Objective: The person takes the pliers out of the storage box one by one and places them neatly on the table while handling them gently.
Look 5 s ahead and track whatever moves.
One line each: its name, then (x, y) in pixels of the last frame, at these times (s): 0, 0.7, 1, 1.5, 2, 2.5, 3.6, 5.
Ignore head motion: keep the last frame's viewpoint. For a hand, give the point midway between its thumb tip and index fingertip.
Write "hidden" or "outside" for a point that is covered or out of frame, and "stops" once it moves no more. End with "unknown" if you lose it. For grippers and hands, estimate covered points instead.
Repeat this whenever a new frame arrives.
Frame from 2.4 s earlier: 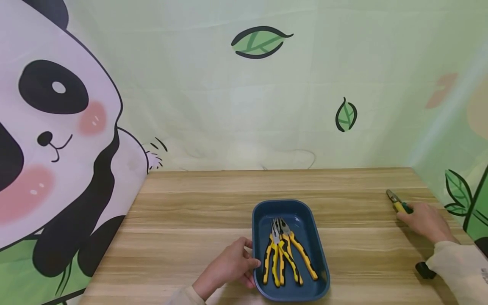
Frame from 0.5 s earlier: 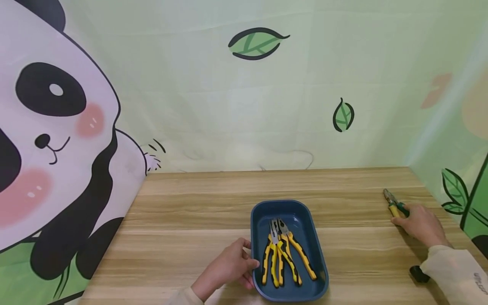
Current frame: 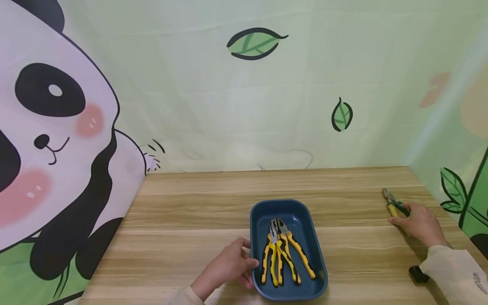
right hand: (381, 207) (382, 204) (382, 204) (384, 206) (384, 203) (388, 195) (394, 166) (402, 146)

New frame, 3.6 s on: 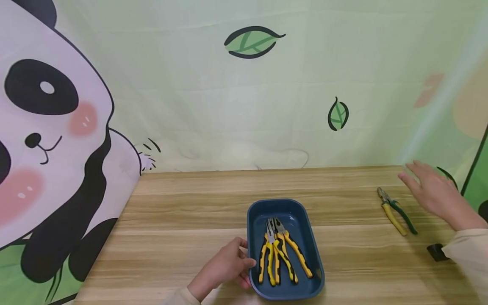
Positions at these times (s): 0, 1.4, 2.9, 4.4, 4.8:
right hand: (389, 166) (397, 146) (361, 157) (311, 181) unknown

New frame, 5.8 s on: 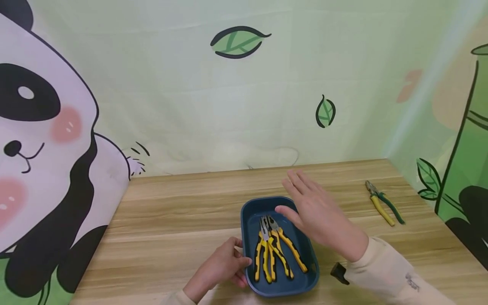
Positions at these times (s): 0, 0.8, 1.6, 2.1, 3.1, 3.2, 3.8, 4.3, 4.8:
right hand: (275, 190) (268, 203) (270, 214) (270, 220) (274, 229) (275, 231) (276, 235) (276, 240) (274, 243)

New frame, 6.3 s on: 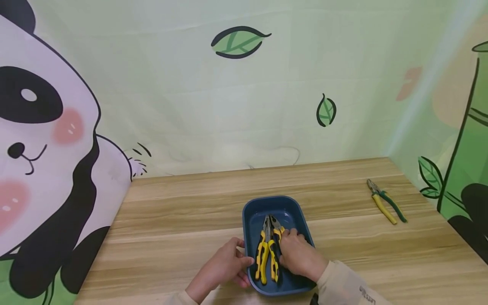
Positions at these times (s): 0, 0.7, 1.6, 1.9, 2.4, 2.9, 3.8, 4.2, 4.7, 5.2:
yellow and black combination pliers: (281, 237) (280, 235) (280, 233) (281, 232) (282, 231) (283, 232) (285, 232) (285, 229) (286, 225) (287, 218)
right hand: (278, 237) (276, 233) (276, 230) (276, 234) (276, 238) (276, 237) (278, 236) (278, 234) (279, 229) (279, 221)

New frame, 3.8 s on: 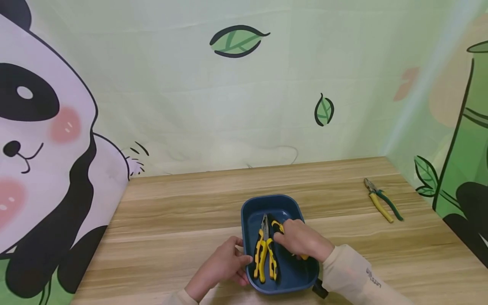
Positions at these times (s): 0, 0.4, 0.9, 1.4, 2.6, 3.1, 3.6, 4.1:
yellow and black combination pliers: (283, 230) (283, 228) (284, 223) (285, 216) (291, 190) (290, 181) (289, 179) (288, 183)
right hand: (276, 235) (276, 232) (278, 228) (278, 220) (282, 197) (283, 190) stops

